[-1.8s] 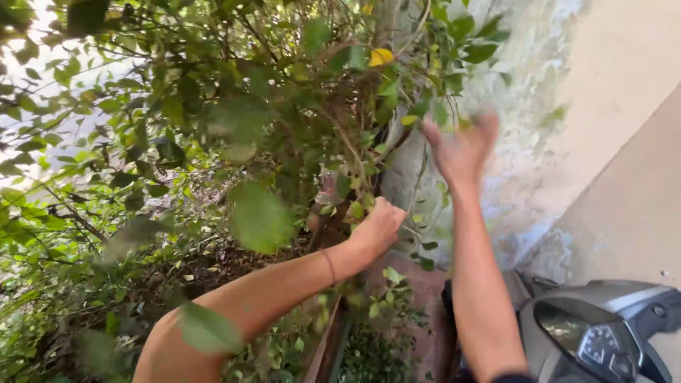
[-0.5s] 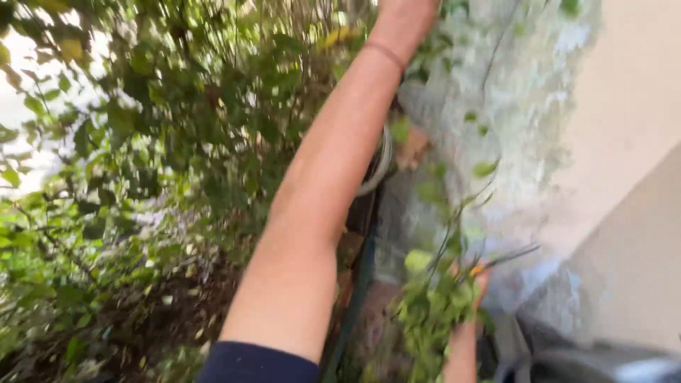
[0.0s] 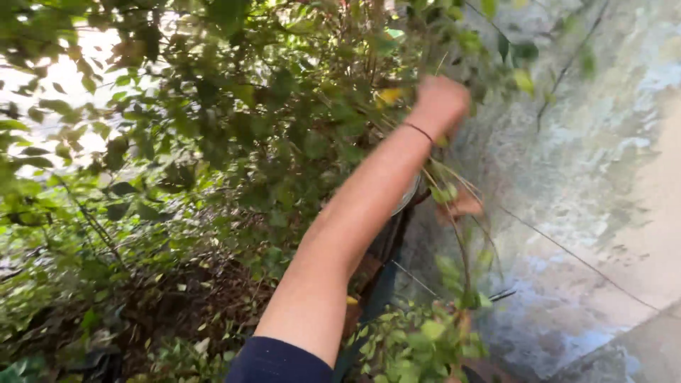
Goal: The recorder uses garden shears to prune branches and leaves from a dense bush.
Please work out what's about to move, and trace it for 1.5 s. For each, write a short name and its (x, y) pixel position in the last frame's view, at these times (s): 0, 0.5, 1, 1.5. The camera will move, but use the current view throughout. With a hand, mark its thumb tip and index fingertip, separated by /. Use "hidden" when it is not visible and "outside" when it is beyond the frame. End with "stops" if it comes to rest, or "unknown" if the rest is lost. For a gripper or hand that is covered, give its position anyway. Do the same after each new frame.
grey and orange garden shears: (492, 299) outside outside outside
bunch of leafy branches: (452, 202) (506, 204) (615, 206) (594, 186)
right hand: (458, 349)/(460, 346) (566, 354)/(583, 364) outside outside

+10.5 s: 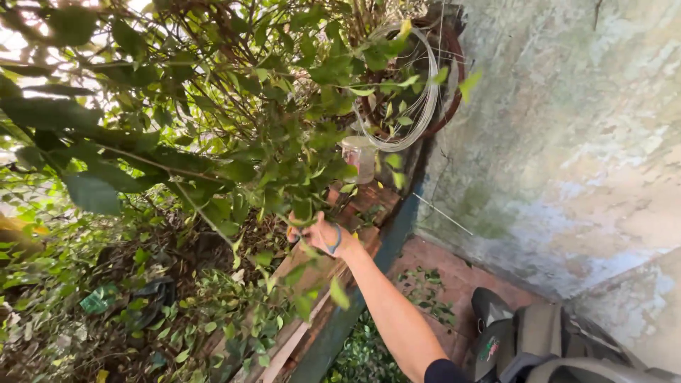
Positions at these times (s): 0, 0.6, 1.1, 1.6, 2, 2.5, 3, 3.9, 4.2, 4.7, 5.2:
grey and orange garden shears: (317, 226) (332, 216) (361, 259) (344, 181) (352, 225) (333, 178) (357, 218) (348, 279) (331, 248) (349, 260) (272, 295)
bunch of leafy branches: hidden hidden (169, 177) (173, 180) (166, 188) (163, 201) (171, 198) (171, 200) (180, 204) hidden hidden
right hand: (323, 215)/(292, 217) (317, 209)/(316, 214) (350, 283)/(343, 266) (335, 186)/(323, 191) (349, 228)/(334, 231) (316, 176)/(321, 181) (346, 230)/(336, 225) (366, 284)/(331, 294) (319, 237)/(309, 232) (340, 267)/(333, 271) (259, 337)/(243, 297)

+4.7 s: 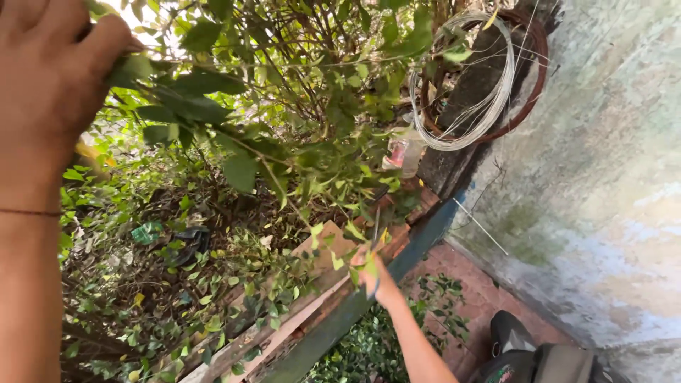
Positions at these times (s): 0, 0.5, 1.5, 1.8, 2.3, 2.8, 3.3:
grey and orange garden shears: (372, 253) (292, 272) (327, 249) (313, 254) (331, 212) (330, 222) (344, 242)
right hand: (362, 258)/(354, 260) (273, 310)/(265, 267) (315, 257)/(306, 257) (314, 264)/(292, 260) (312, 212)/(313, 198) (320, 227)/(311, 225) (336, 256)/(316, 244)

